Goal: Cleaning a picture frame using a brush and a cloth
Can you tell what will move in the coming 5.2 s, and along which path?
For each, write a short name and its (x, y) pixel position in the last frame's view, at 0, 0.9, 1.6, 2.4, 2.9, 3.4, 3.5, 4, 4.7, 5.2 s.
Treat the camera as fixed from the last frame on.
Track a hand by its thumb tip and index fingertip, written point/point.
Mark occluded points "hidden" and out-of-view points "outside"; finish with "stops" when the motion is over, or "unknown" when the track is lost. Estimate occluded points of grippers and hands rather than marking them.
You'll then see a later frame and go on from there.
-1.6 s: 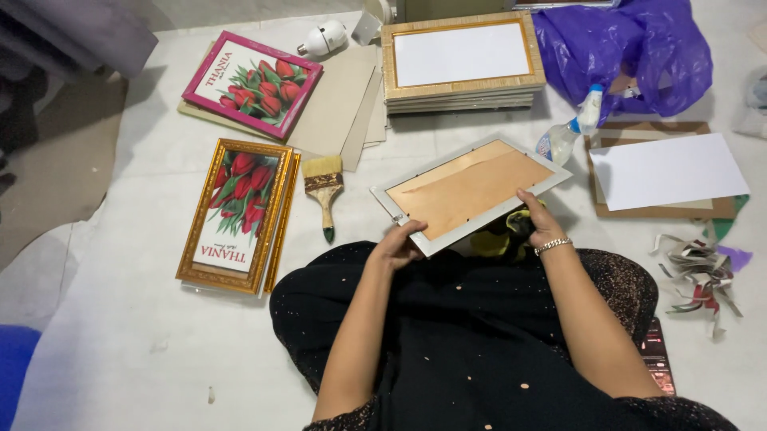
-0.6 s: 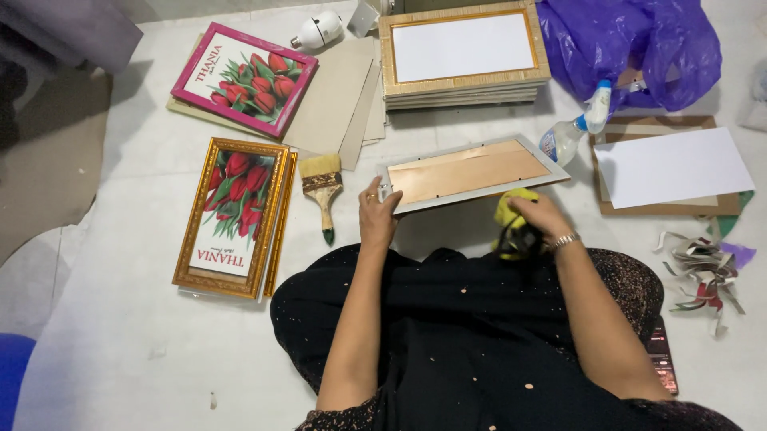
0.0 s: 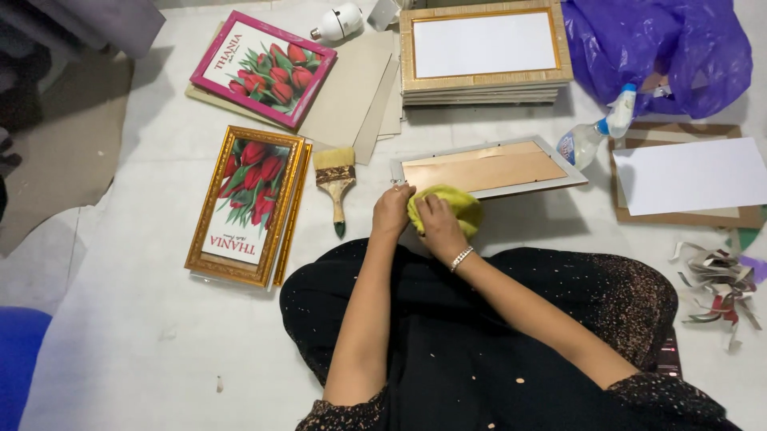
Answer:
gold picture frame with brown backing: (483, 169) (482, 167) (482, 168) (486, 168) (481, 169) (480, 177) (473, 177) (455, 186) (485, 179) (482, 177)
yellow and black cloth: (448, 210) (496, 195) (589, 202) (465, 208) (549, 187) (564, 190) (563, 192) (545, 222) (565, 227) (533, 231)
left hand: (407, 204)/(415, 190) (403, 204)/(413, 189) (402, 205)/(412, 187) (407, 202)/(413, 186) (403, 204)/(412, 186) (465, 210)/(463, 201) (503, 232)/(493, 228) (478, 195)/(467, 202) (470, 200)/(461, 204) (451, 194)/(442, 207)
right hand: (427, 232)/(420, 199) (484, 211)/(484, 188) (552, 198)/(562, 177) (438, 215)/(434, 194) (538, 208)/(537, 178) (556, 206)/(555, 186) (552, 210)/(552, 189) (541, 219)/(549, 206) (574, 191)/(562, 189) (555, 189)/(549, 188)

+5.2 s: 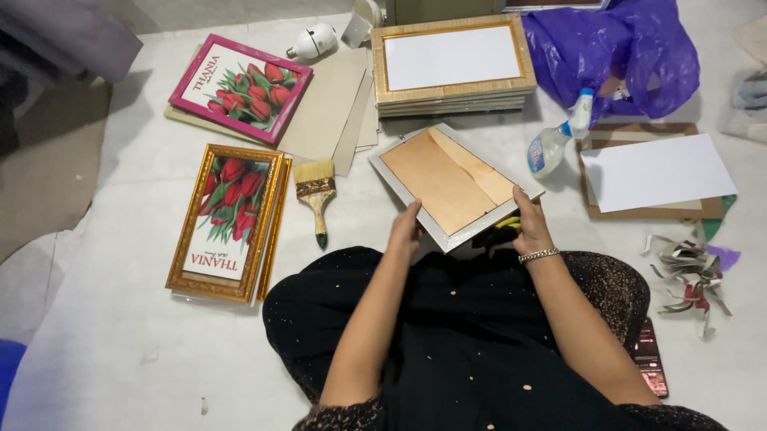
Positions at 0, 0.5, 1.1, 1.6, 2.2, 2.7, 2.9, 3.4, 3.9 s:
gold picture frame with brown backing: (451, 182) (447, 172) (445, 171) (440, 172) (438, 176) (403, 187) (386, 191) (391, 195) (451, 190)
yellow and black cloth: (501, 231) (558, 185) (514, 187) (518, 187) (530, 201) (475, 234) (448, 239) (457, 244) (499, 234)
left hand: (422, 199)/(416, 213) (439, 206)/(440, 222) (429, 199)/(436, 214) (426, 204)/(434, 218) (414, 206)/(421, 221) (339, 235)/(365, 232) (386, 241)/(388, 240) (405, 249)/(403, 246) (406, 238)/(403, 232)
right hand: (518, 190)/(513, 189) (553, 170)/(578, 161) (489, 208)/(489, 195) (498, 207)/(494, 196) (526, 184)/(527, 178) (453, 208)/(454, 203) (430, 218)/(432, 213) (436, 214)/(436, 217) (512, 194)/(509, 199)

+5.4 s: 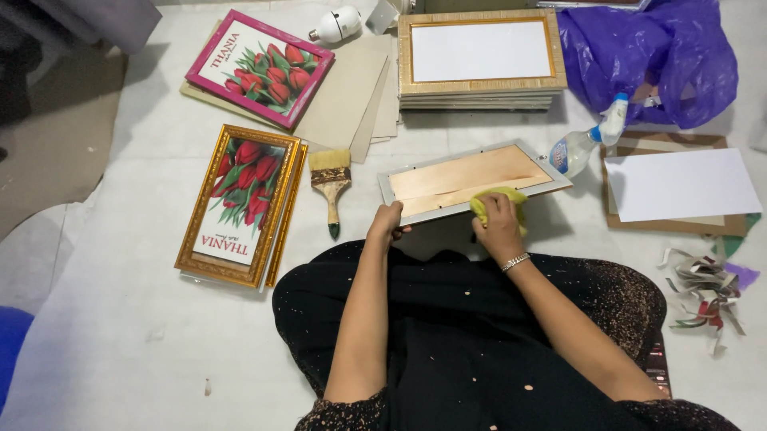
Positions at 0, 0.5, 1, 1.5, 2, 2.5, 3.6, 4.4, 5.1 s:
yellow and black cloth: (497, 206) (491, 202) (560, 187) (549, 194) (551, 195) (569, 179) (500, 170) (464, 173) (523, 159)
left hand: (398, 208)/(389, 212) (396, 206)/(386, 209) (394, 204)/(384, 208) (384, 201)/(374, 205) (399, 204)/(403, 191) (404, 191)/(402, 178) (393, 185)/(394, 173) stops
right hand: (475, 222)/(476, 200) (481, 219)/(476, 197) (543, 202)/(544, 183) (540, 207)/(538, 187) (548, 212)/(542, 189) (557, 184)/(562, 164) (482, 180)/(485, 150) (457, 184)/(448, 164) (529, 154)/(532, 132)

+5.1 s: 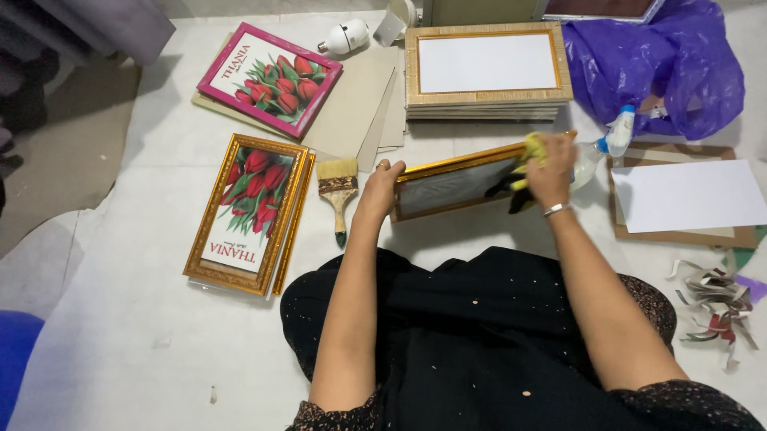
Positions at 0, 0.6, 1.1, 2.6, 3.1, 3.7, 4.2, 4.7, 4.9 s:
gold picture frame with brown backing: (477, 180) (478, 177) (475, 179) (477, 193) (495, 168) (501, 164) (492, 178) (495, 170) (488, 167)
yellow and black cloth: (530, 165) (447, 186) (456, 177) (559, 184) (587, 196) (543, 147) (545, 139) (491, 140) (536, 125)
left hand: (394, 188)/(400, 176) (392, 203)/(399, 182) (391, 197)/(396, 180) (512, 183)/(504, 172) (510, 166)/(503, 153) (469, 163)/(460, 144) (451, 139)/(454, 142) (450, 136)/(450, 136) (450, 131)/(449, 139)
right hand: (535, 160)/(538, 138) (430, 194)/(424, 172) (454, 180)/(441, 165) (561, 176)/(561, 153) (593, 176)/(596, 164) (545, 142)/(543, 116) (548, 126)/(575, 91) (455, 140)/(444, 125) (529, 128)/(528, 105)

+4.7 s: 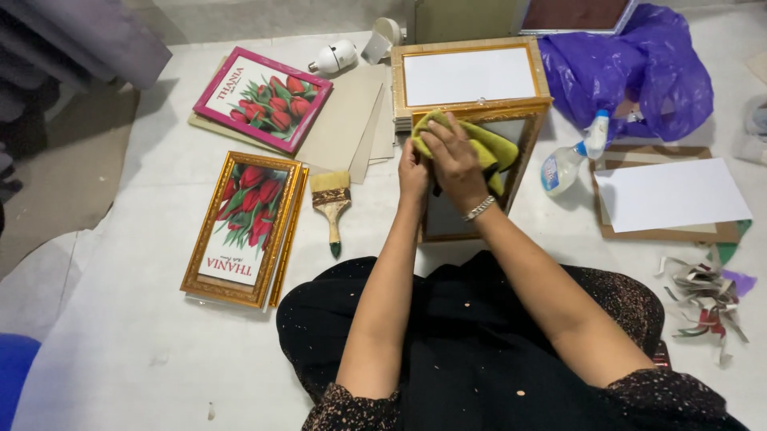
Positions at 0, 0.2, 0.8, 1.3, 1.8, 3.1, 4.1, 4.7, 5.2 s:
gold picture frame with brown backing: (476, 172) (470, 171) (472, 170) (470, 172) (472, 179) (465, 191) stops
yellow and black cloth: (470, 144) (511, 129) (518, 125) (515, 131) (516, 203) (503, 173) (458, 176) (521, 176) (488, 175)
left hand: (432, 142)/(431, 143) (431, 138)/(432, 146) (435, 137)/(434, 145) (434, 138)/(434, 145) (424, 149)/(426, 150) (386, 194)/(385, 175) (388, 186)/(379, 163) stops
right hand: (437, 146)/(425, 132) (505, 133)/(503, 110) (510, 115)/(515, 98) (508, 122)/(507, 110) (501, 184)/(526, 165) (463, 173)/(466, 156) (433, 176)/(424, 170) (498, 175)/(488, 165) (482, 171)/(472, 170)

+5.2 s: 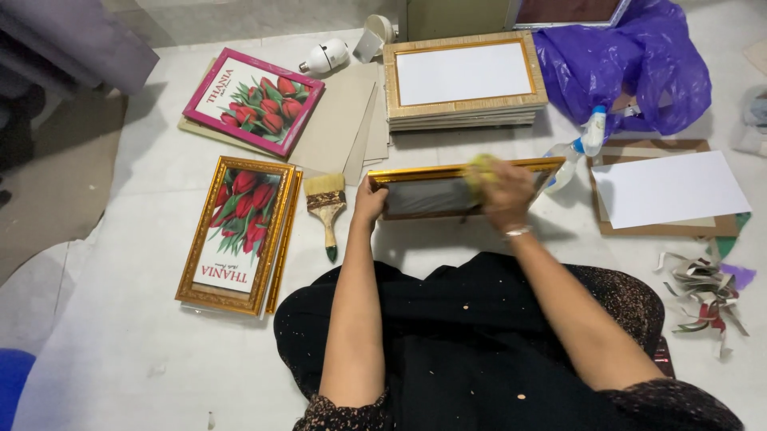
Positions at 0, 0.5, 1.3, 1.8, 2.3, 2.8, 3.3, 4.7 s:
gold picture frame with brown backing: (461, 192) (465, 193) (479, 176) (454, 176) (471, 160) (473, 164) (467, 164) (445, 185)
yellow and black cloth: (489, 180) (540, 194) (560, 145) (582, 127) (574, 125) (466, 128) (460, 128) (499, 223)
left hand: (386, 195)/(380, 173) (382, 200)/(384, 184) (382, 187)/(364, 177) (468, 155)/(469, 141) (441, 142)/(437, 122) (432, 137)/(427, 130) (427, 137)/(419, 134) (390, 161)/(392, 146)
right hand: (483, 175)/(473, 175) (544, 178)/(565, 167) (531, 154)/(552, 114) (576, 122)/(598, 92) (581, 120)/(594, 89) (436, 134)/(435, 109) (438, 134)/(427, 109) (469, 205)/(476, 178)

